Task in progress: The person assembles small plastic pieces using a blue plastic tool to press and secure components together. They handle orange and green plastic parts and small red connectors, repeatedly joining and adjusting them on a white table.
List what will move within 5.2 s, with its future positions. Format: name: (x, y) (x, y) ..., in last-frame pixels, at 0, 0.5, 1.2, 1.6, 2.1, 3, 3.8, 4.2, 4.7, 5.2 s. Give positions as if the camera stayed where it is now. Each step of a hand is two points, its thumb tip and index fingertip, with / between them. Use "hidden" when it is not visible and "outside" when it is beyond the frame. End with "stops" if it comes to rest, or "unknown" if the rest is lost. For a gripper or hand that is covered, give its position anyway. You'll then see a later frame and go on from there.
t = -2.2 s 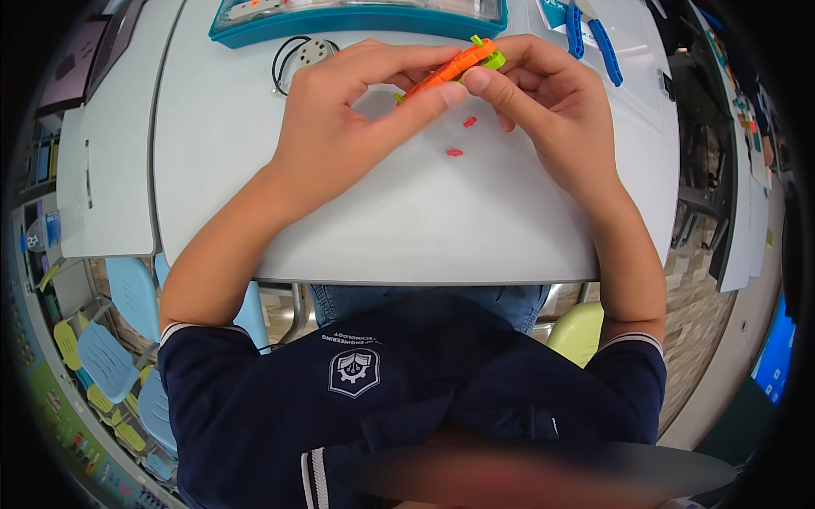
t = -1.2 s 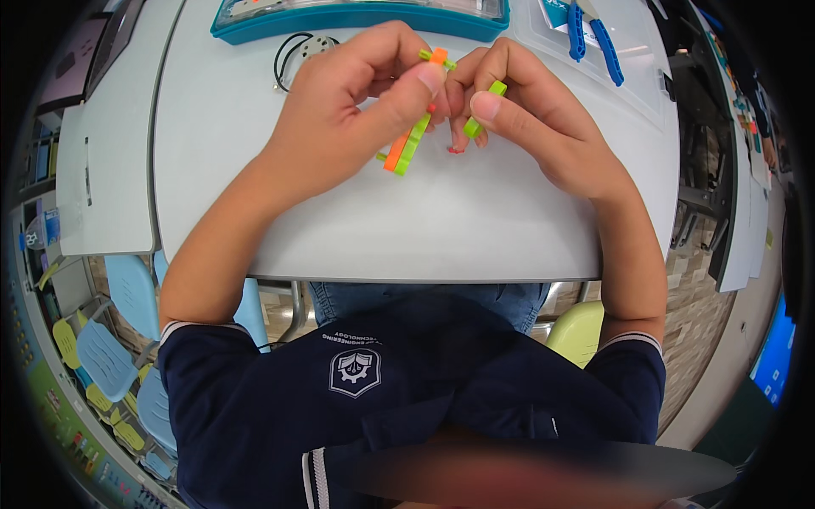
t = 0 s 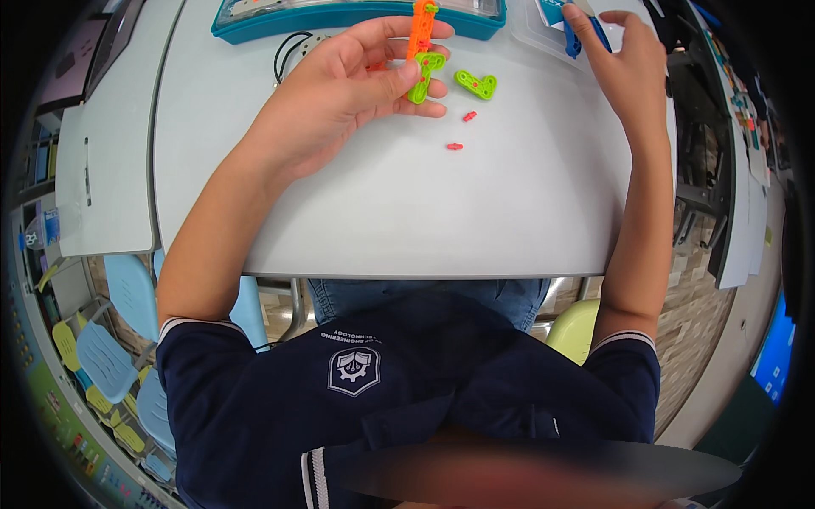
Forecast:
orange plastic beam: (419, 42) (428, 36) (439, 44) (440, 37) (440, 40) (437, 53) (443, 74) (442, 58) (438, 62) (446, 79)
green L-shaped plastic piece: (424, 75) (434, 70) (445, 79) (446, 67) (447, 66) (442, 75) (442, 79) (442, 81) (441, 88) (439, 103)
blue and grey plastic pliers: (583, 23) (585, 25) (623, 30) (592, 26) (577, 60) (555, 68) (544, 77) (547, 60) (537, 66) (536, 79)
small green plastic pin: (429, 8) (438, 3) (450, 12) hidden hidden (446, 14) (459, 38) (457, 20) (447, 23) (462, 46)
left hand: (424, 63)/(441, 32) (434, 59)/(446, 46) (434, 83)/(449, 48) (434, 81)/(447, 40) (440, 82)/(449, 35) (442, 84)/(443, 52) (438, 108)/(439, 71) (441, 93)/(443, 60) (438, 92)/(442, 66) (437, 114)/(441, 78)
right hand: (578, 17)/(601, 24) (582, 25)/(591, 35) (630, 32)/outside (619, 32)/outside (560, 33)/(568, 23) (524, 53)/(548, 39) (515, 78)/(514, 64) (546, 50)/(556, 50) (530, 54)/(544, 55) (515, 81)/(528, 63)

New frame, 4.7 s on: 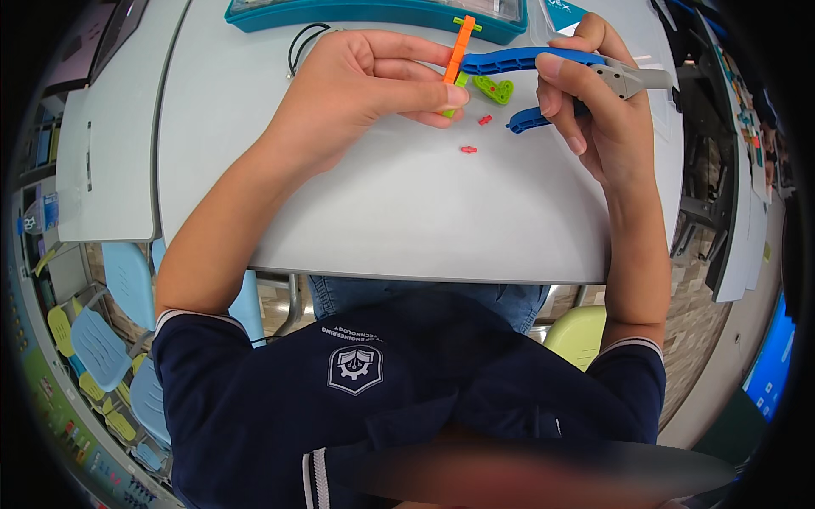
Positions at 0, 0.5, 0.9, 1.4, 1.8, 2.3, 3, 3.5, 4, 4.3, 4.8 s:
orange plastic beam: (456, 62) (462, 80) (451, 81) (445, 74) (454, 83) (430, 24) (406, 16) (419, 65) (439, 24) (434, 23) (440, 25)
green L-shaped plastic piece: (457, 89) (454, 104) (452, 114) (443, 112) (445, 85) (447, 47) (437, 43) (459, 75) (443, 59) stops
blue and grey plastic pliers: (573, 81) (566, 92) (559, 94) (548, 102) (549, 117) (592, 95) (610, 61) (604, 80) (599, 71) (578, 72) (577, 77)
small green plastic pin: (467, 24) (480, 48) (464, 39) (455, 36) (465, 46) hidden hidden hidden hidden hidden hidden
left hand: (455, 93)/(459, 66) (452, 115)/(456, 79) (456, 77)/(454, 76) (450, 82)/(442, 71) (454, 97)/(447, 80) (427, 28)/(434, 14) (404, 46)/(410, 13) (374, 66)/(430, 55) (418, 48)/(425, 14) (424, 41)/(447, 30) (436, 60)/(446, 27)
right hand: (550, 62)/(563, 63) (532, 87)/(547, 70) (521, 96)/(540, 79) (496, 107)/(519, 91) (495, 131)/(517, 111) (546, 89)/(566, 64) (639, 34)/outside (595, 51)/(565, 26) (590, 39)/(565, 25) (553, 37)/(537, 27) (557, 46)/(541, 26)

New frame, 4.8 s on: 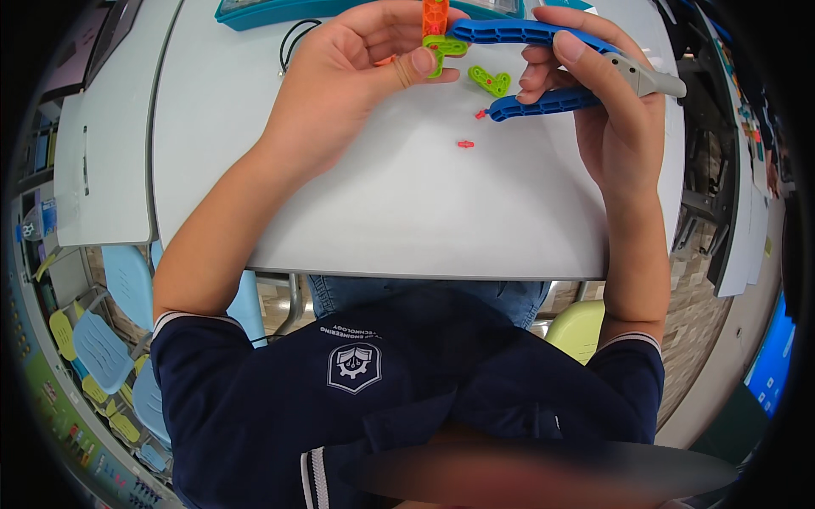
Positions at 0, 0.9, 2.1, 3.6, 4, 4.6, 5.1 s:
orange plastic beam: (434, 18) (428, 40) (466, 98) (395, 32) (390, 29) (403, 39) (430, 38)
green L-shaped plastic piece: (441, 52) (435, 63) (470, 118) (426, 43) (421, 34) (443, 71) (460, 101)
blue and grey plastic pliers: (576, 69) (569, 80) (581, 88) (543, 141) (521, 144) (508, 145) (610, 90)
small green plastic pin: hidden (436, 17) (477, 76) hidden hidden hidden hidden
left hand: (431, 53)/(441, 20) (429, 80)/(431, 40) (463, 148)/(453, 104) (422, 37)/(415, 34) (416, 34)/(410, 33) (425, 46)/(404, 54) (430, 50)/(435, 39)
right hand: (555, 38)/(538, 17) (546, 55)/(519, 29) (557, 62)/(529, 53) (513, 133)/(488, 123) (502, 178)/(465, 134) (485, 165)/(459, 129) (552, 59)/(553, 34)

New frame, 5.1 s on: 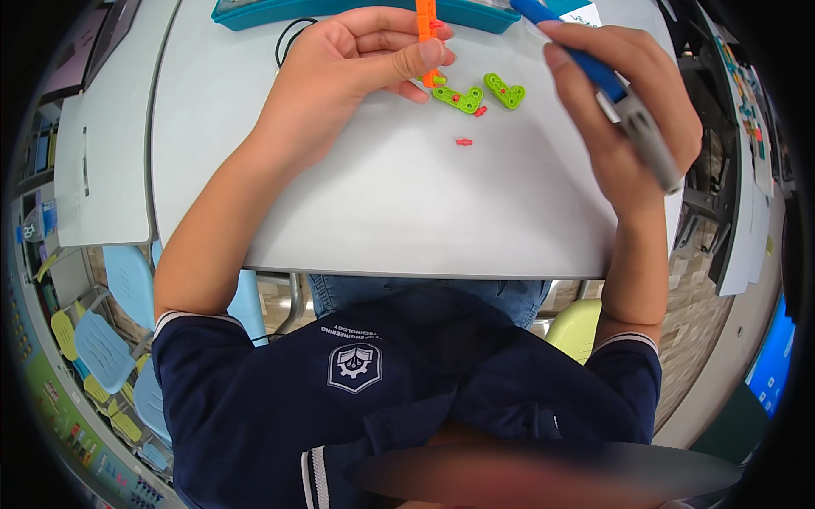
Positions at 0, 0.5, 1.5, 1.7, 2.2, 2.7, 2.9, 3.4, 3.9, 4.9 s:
orange plastic beam: (427, 36) (445, 34) (486, 76) (486, 76) (486, 84) (478, 91) (476, 86) (450, 79) (446, 76) (423, 47)
blue and grey plastic pliers: (609, 87) (661, 59) (567, 114) (563, 114) (564, 115) (544, 130) (548, 125) (554, 86) (513, 98) (539, 44)
small green plastic pin: hidden (463, 1) (514, 60) (515, 60) (517, 70) (494, 78) (487, 66) (459, 37) (444, 33) (417, 7)
left hand: (427, 47)/(432, 37) (440, 62)/(447, 41) (473, 109)/(473, 72) (474, 114)/(474, 76) (476, 118)/(473, 84) (483, 130)/(477, 85) (480, 122)/(472, 71) (462, 91)/(459, 56) (466, 86)/(463, 53) (433, 47)/(427, 25)
right hand: (550, 55)/(550, 29) (622, 29)/(619, 9) (517, 94)/(537, 89) (513, 96)/(538, 94) (517, 95)/(539, 94) (504, 118)/(523, 110) (503, 110)/(525, 103) (515, 98)/(528, 53) (500, 105)/(490, 57) (535, 72)/(551, 12)

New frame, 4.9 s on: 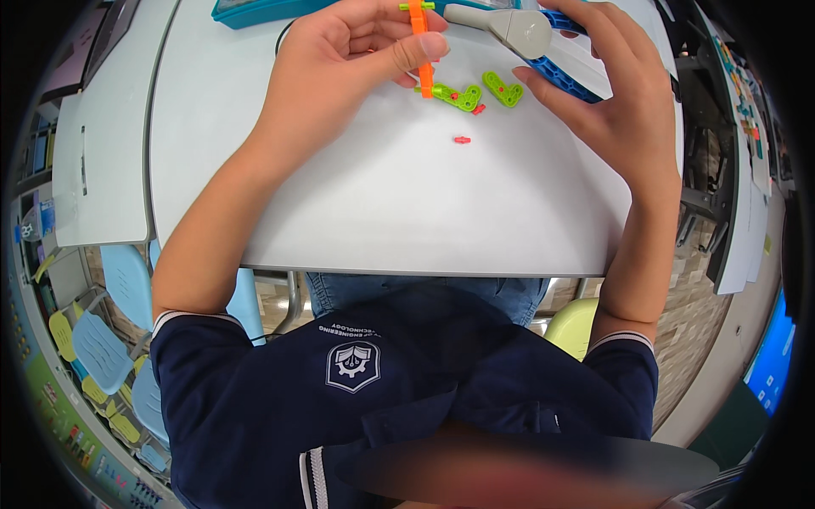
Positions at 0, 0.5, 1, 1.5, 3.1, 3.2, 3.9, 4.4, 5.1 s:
orange plastic beam: (422, 46) (431, 68) (431, 90) (431, 92) (430, 103) (429, 103) (432, 95) (437, 100) (440, 101)
blue and grey plastic pliers: (537, 43) (544, 52) (541, 66) (544, 61) (532, 71) (532, 71) (546, 73) stops
small green plastic pin: (416, 6) (434, 22) (433, 49) (432, 44) (427, 58) (427, 58) (437, 53) (444, 59) (447, 58)
left hand: (432, 46)/(426, 24) (442, 67)/(439, 46) (436, 72)/(436, 45) (428, 59)/(431, 47) (437, 84)/(444, 51) (437, 84)/(444, 52) (441, 82)/(447, 44) (459, 87)/(454, 55) (458, 84)/(454, 57)
right hand: (533, 71)/(549, 11) (546, 77)/(546, 20) (545, 103)/(540, 46) (558, 86)/(551, 35) (521, 105)/(517, 38) (524, 106)/(520, 40) (539, 127)/(539, 59) (542, 128)/(543, 65) (549, 128)/(540, 65)

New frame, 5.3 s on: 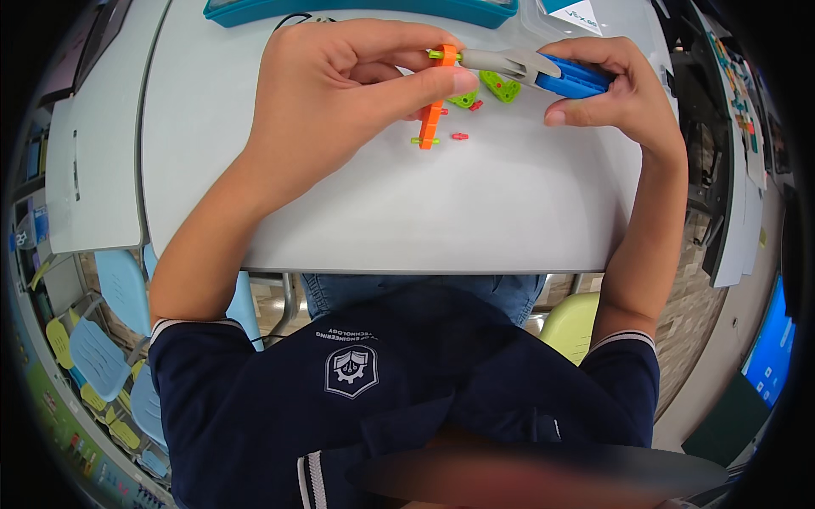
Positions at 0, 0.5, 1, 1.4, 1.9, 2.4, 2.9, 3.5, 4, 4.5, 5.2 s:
orange plastic beam: (437, 98) (402, 44) (411, 92) (395, 102) (392, 100) (385, 79) (365, 64) (401, 57) (421, 60) (424, 66) (428, 73)
blue and grey plastic pliers: (546, 70) (565, 57) (541, 73) (532, 74) (531, 68) (542, 57) (538, 46) (524, 52) (572, 68) (568, 77) (561, 82)
small green plastic pin: (444, 55) (480, 36) (452, 63) (440, 72) (443, 60) (431, 74) (430, 78) (430, 78) hidden hidden hidden
left hand: (455, 74)/(451, 45) (405, 18)/outside (437, 70)/(433, 59) (428, 71)/(424, 67) (434, 72)/(426, 63) (422, 77)/(408, 63) outside/(410, 34) (397, 28)/(412, 12) (413, 19)/(432, 12) (409, 22)/(440, 13) (415, 32)/(446, 24)
right hand: (555, 129)/(540, 62) (567, 109)/(560, 54) (541, 114)/(540, 62) (532, 118)/(528, 59) (529, 115)/(524, 56) (542, 100)/(541, 39) (532, 88)/(539, 26) (517, 94)/(523, 31) (526, 132)/(526, 38) (535, 145)/(524, 60) (538, 153)/(524, 68)

